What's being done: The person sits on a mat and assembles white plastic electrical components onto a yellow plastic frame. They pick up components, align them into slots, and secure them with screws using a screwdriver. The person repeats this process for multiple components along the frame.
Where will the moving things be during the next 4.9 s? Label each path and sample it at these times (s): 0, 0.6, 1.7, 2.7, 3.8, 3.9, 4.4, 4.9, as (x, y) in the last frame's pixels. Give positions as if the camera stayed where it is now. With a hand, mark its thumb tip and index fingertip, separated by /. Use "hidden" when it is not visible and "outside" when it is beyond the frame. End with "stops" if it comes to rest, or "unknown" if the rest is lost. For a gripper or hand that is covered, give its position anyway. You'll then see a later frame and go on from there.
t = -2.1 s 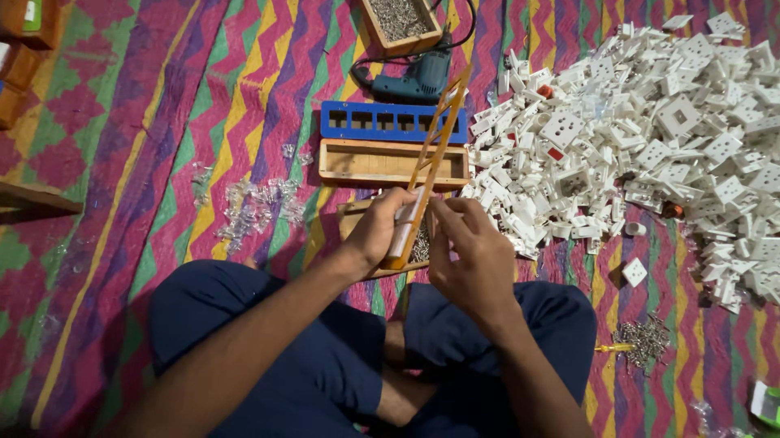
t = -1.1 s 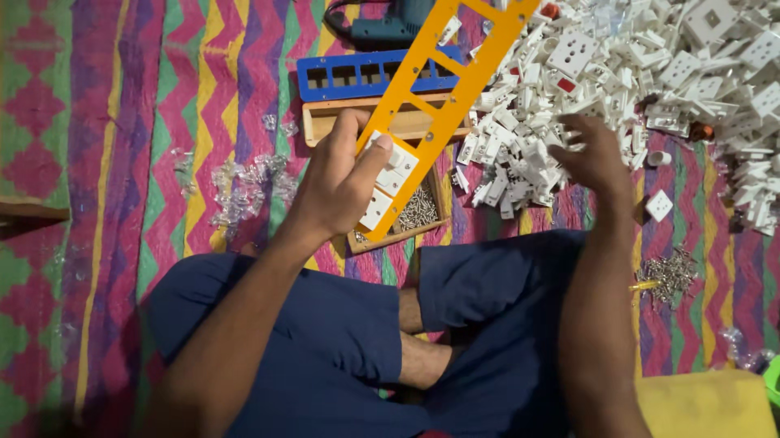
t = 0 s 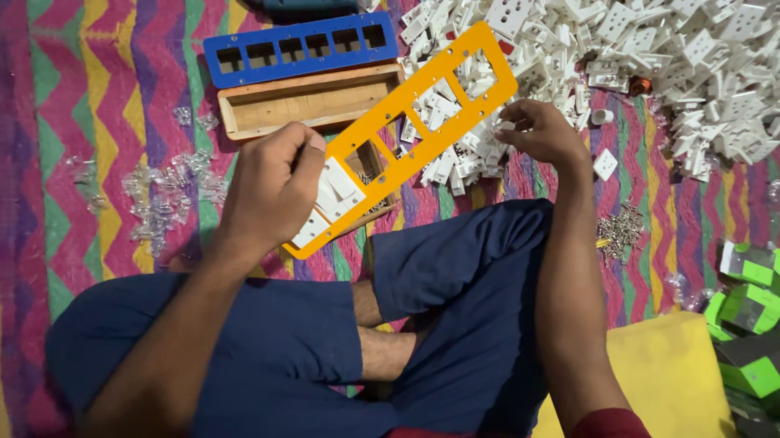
yellow plastic switch frame: (400, 137) (368, 109) (380, 138) (380, 182) (367, 203) (366, 195) (380, 137) (366, 165)
white five-pin socket: hidden hidden hidden hidden hidden (679, 80) (393, 155) (372, 184)
left hand: (319, 139)/(320, 149) (268, 114)/(275, 131) (301, 142)/(296, 146) (329, 173)/(316, 171) (325, 190)/(312, 186) (325, 181)/(311, 177) (306, 138)/(296, 141) (321, 146)/(303, 162)
right hand: (499, 137)/(506, 120) (465, 123)/(477, 104) (550, 96)/(601, 57) (524, 128)/(537, 109) (684, 74)/(689, 80) (693, 73)/(694, 82) (414, 160)/(414, 149) (394, 184)/(390, 172)

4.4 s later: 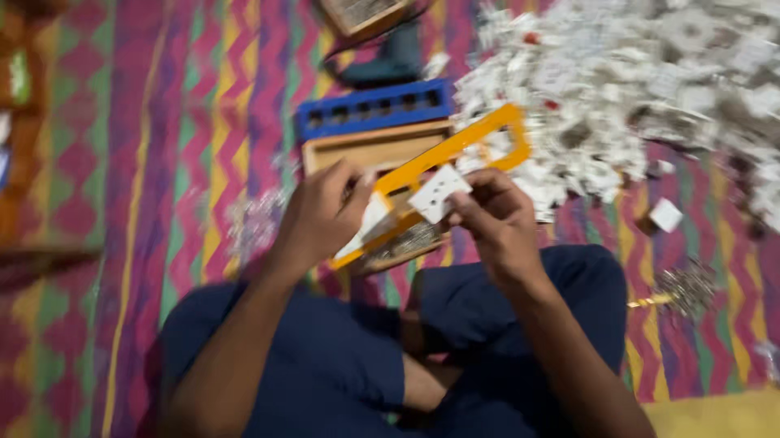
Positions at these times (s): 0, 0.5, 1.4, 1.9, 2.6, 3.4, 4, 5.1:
yellow plastic switch frame: (429, 178) (416, 201) (442, 164) (443, 172) (439, 183) (388, 156) (392, 166) (434, 207)
white five-pin socket: (440, 193) (421, 219) (442, 202) (427, 197) (422, 205) (380, 164) (382, 175) (418, 227)
left hand: (369, 176)/(361, 179) (380, 184)/(365, 197) (392, 174)/(379, 181) (391, 175)/(378, 184) (396, 181)/(379, 189) (344, 145)/(336, 161) (351, 157)/(340, 171) (406, 203)/(392, 203)
right hand: (458, 198)/(459, 189) (440, 219)/(438, 209) (425, 220)/(414, 220) (434, 212)/(422, 240) (432, 214)/(429, 223) (417, 239)/(413, 226) (415, 225)/(414, 218) (424, 217)/(431, 213)

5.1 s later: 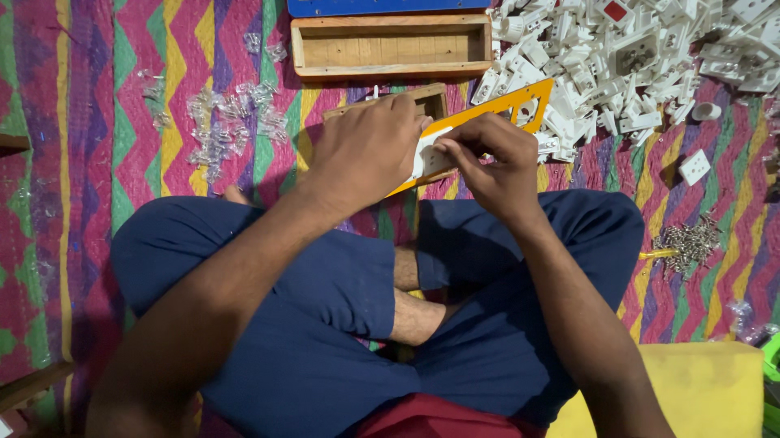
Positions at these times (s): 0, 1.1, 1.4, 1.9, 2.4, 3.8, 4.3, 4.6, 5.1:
yellow plastic switch frame: (457, 131) (465, 139) (466, 133) (465, 130) (461, 138) (484, 121) outside (286, 14) (274, 35)
white five-pin socket: (434, 155) (452, 153) (447, 149) hidden hidden (460, 136) outside outside (284, 33)
left hand: (424, 122)/(404, 119) (441, 133)/(411, 128) (435, 133)/(414, 120) (427, 135)/(409, 125) (439, 139)/(410, 126) (451, 121)/(418, 135) outside/(329, 19) outside/(309, 65) (313, 62)/(329, 107)
right hand: (442, 143)/(452, 139) (468, 138)/(466, 125) (463, 138)/(466, 129) (452, 132)/(458, 125) (440, 133)/(454, 123) (517, 109)/(521, 74) (467, 137)/(464, 120) (375, 188)/(378, 182) (377, 178)/(386, 175)

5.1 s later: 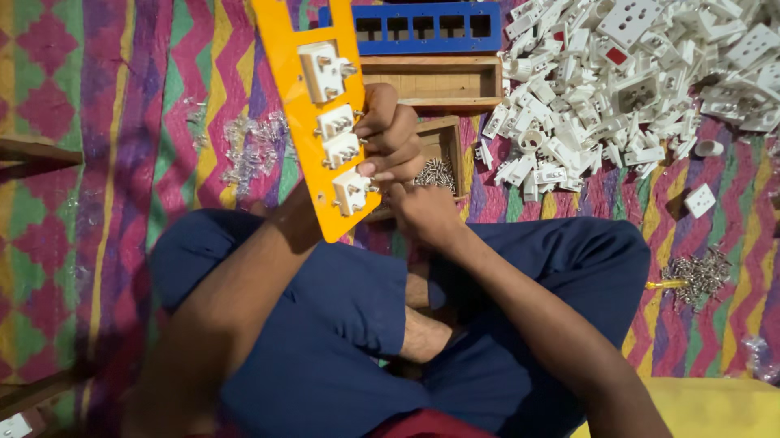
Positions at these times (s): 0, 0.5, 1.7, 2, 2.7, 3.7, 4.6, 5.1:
yellow plastic switch frame: (314, 73) (343, 105) (476, 175) (470, 174) (457, 172) (469, 106) (470, 121) (471, 118)
white five-pin socket: (323, 72) (348, 109) (452, 236) (446, 236) (441, 225) (445, 130) (444, 136) (445, 139)
left hand: (346, 96)/(356, 134) (363, 116)/(381, 164) (474, 224)/(441, 272) (459, 246)/(438, 276) (442, 235)/(432, 260) (431, 124)/(421, 156) (448, 131)/(401, 141) (449, 139)/(404, 145)
right hand: (392, 201)/(400, 198) (464, 166)/(465, 158) (476, 238)/(492, 217) (472, 242)/(490, 217) (605, 285)/(488, 227) (430, 186)/(428, 167) (461, 162)/(465, 155) (456, 166)/(461, 160)

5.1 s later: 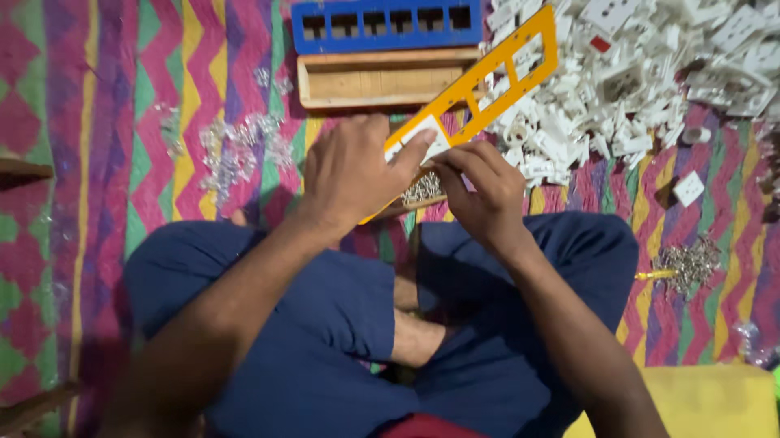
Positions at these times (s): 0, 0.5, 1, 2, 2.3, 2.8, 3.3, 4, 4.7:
yellow plastic switch frame: (451, 116) (460, 132) (468, 134) (417, 102) (403, 94) (384, 94) (397, 93) (441, 121) (439, 128)
white five-pin socket: (425, 137) (431, 149) (437, 147) (411, 111) (401, 101) (388, 109) (401, 114) (428, 135) (430, 138)
left hand: (429, 138)/(384, 146) (432, 141)/(394, 151) (443, 156)/(404, 142) (416, 113)/(422, 134) (388, 107)/(402, 138) (353, 94)/(391, 141) (372, 93)/(404, 144) (418, 130)/(449, 149) (424, 134)/(455, 149)
right hand: (439, 165)/(443, 159) (442, 163)/(440, 141) (444, 157)/(448, 125) (380, 200)/(379, 183) (375, 198)/(382, 196) (368, 208)/(360, 192) (424, 139)/(420, 122) (445, 154)/(455, 139) (448, 155)/(455, 140)

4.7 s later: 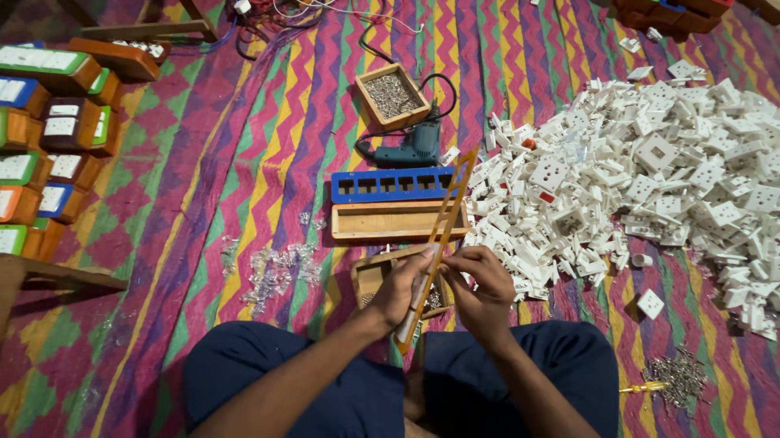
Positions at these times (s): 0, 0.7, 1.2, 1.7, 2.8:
left hand: (424, 254)/(448, 267) (429, 249)/(449, 273) (428, 252)/(451, 262) (423, 251)/(434, 286) (416, 248)/(438, 254)
right hand: (443, 269)/(446, 257) (446, 267)/(445, 258) (444, 266)/(449, 258) (422, 297)/(437, 248) (445, 284)/(436, 253)

